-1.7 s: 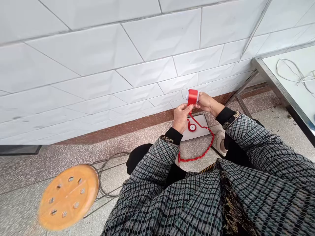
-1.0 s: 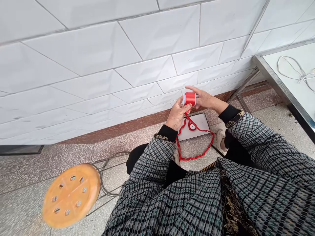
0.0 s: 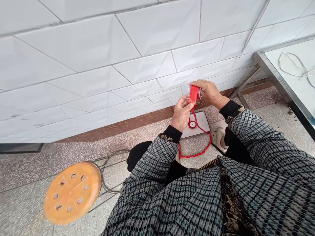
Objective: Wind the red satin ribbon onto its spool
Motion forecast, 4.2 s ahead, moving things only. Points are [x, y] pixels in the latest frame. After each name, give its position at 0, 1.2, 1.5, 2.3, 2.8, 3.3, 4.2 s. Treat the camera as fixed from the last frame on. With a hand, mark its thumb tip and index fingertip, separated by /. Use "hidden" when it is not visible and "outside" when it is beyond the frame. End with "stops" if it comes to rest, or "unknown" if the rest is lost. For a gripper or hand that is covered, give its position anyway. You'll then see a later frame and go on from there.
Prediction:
white spool of red ribbon: [195, 92] [196, 90] [196, 90] [194, 98] [193, 100] [196, 91] [194, 92]
left hand: [196, 102]/[190, 99] [198, 103]/[193, 105] [199, 103]/[195, 106] [198, 106]/[191, 92] [197, 106]/[193, 102] [195, 101]/[190, 105] [197, 103]/[194, 108]
right hand: [199, 90]/[188, 85] [195, 92]/[193, 92] [193, 91]/[193, 91] [187, 102]/[191, 101] [190, 96]/[182, 92] [200, 87]/[189, 82] [194, 90]/[189, 88]

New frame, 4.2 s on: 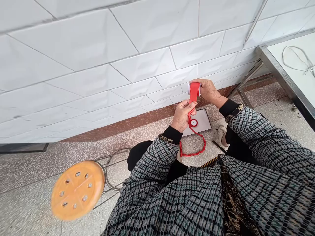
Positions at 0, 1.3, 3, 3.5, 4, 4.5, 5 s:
white spool of red ribbon: [194, 89] [190, 96] hidden hidden outside [200, 74] [195, 93]
loose red satin ribbon: [201, 151] [201, 151] hidden hidden [230, 138] [211, 149] [203, 132]
left hand: [198, 101]/[194, 106] [194, 100]/[189, 99] unknown
right hand: [195, 87]/[189, 86] [187, 98]/[182, 89] unknown

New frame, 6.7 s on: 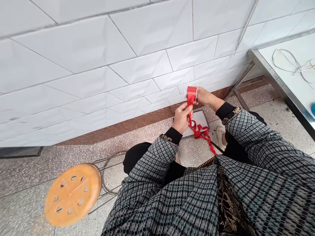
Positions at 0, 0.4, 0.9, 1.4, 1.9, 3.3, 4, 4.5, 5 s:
white spool of red ribbon: [191, 93] [192, 93] [191, 94] [190, 96] [189, 99] [187, 103] [191, 93] [191, 94] [189, 98]
left hand: [195, 105]/[193, 104] [194, 106]/[188, 108] [195, 106]/[189, 108] [192, 103]/[185, 100] [194, 106]/[188, 96] [193, 107]/[188, 105] [193, 105]/[193, 107] [194, 104]/[195, 106] [193, 105]/[188, 104]
right hand: [189, 96]/[189, 97] [189, 96]/[189, 97] [187, 98]/[190, 98] [186, 101]/[188, 99] [181, 103]/[185, 103] [185, 99]/[177, 97] [194, 92]/[186, 90] [187, 93]/[189, 95] [185, 99]/[186, 98]

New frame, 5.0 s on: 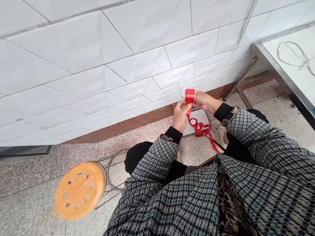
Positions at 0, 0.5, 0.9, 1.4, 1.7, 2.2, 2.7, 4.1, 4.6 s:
white spool of red ribbon: [190, 96] [189, 99] [187, 101] [190, 93] [191, 92] [195, 87] [193, 89] [190, 100] [191, 97]
left hand: [193, 103]/[188, 102] [194, 105]/[188, 96] [191, 103]/[187, 105] [189, 100]/[182, 105] [189, 102]/[181, 108] [188, 103]/[187, 105] [193, 106]/[193, 108] [195, 108]/[188, 96] [191, 102]/[187, 107]

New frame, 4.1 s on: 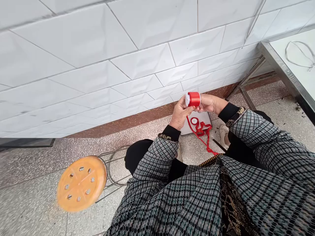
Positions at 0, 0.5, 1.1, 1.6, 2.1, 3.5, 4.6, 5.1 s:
white spool of red ribbon: [193, 99] [194, 96] [196, 90] [197, 88] [194, 93] [196, 93] [194, 94] [193, 97]
left hand: [197, 107]/[191, 95] [194, 101]/[190, 106] [186, 98]/[182, 108] [191, 100]/[190, 104] [195, 103]/[196, 108] [194, 103]/[191, 106] [196, 105]/[195, 106] [196, 104]/[186, 94]
right hand: [183, 102]/[187, 104] [194, 94]/[186, 90] [198, 90]/[189, 84] [197, 86]/[193, 84] [186, 90]/[187, 94] [198, 91]/[190, 84] [187, 95]/[191, 95] [184, 99]/[192, 99]

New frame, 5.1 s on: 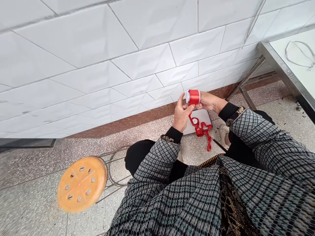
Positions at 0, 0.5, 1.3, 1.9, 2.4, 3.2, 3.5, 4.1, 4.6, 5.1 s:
white spool of red ribbon: [193, 97] [191, 99] [195, 94] [196, 91] [197, 89] [193, 98] [193, 99] [196, 92] [198, 89] [197, 89]
left hand: [196, 104]/[187, 94] [195, 105]/[190, 97] [192, 102]/[185, 108] [192, 102]/[189, 101] [196, 105]/[193, 107] [197, 106]/[189, 93] [197, 107]/[190, 95] [193, 102]/[187, 106] [191, 102]/[185, 106] [189, 104]/[182, 106]

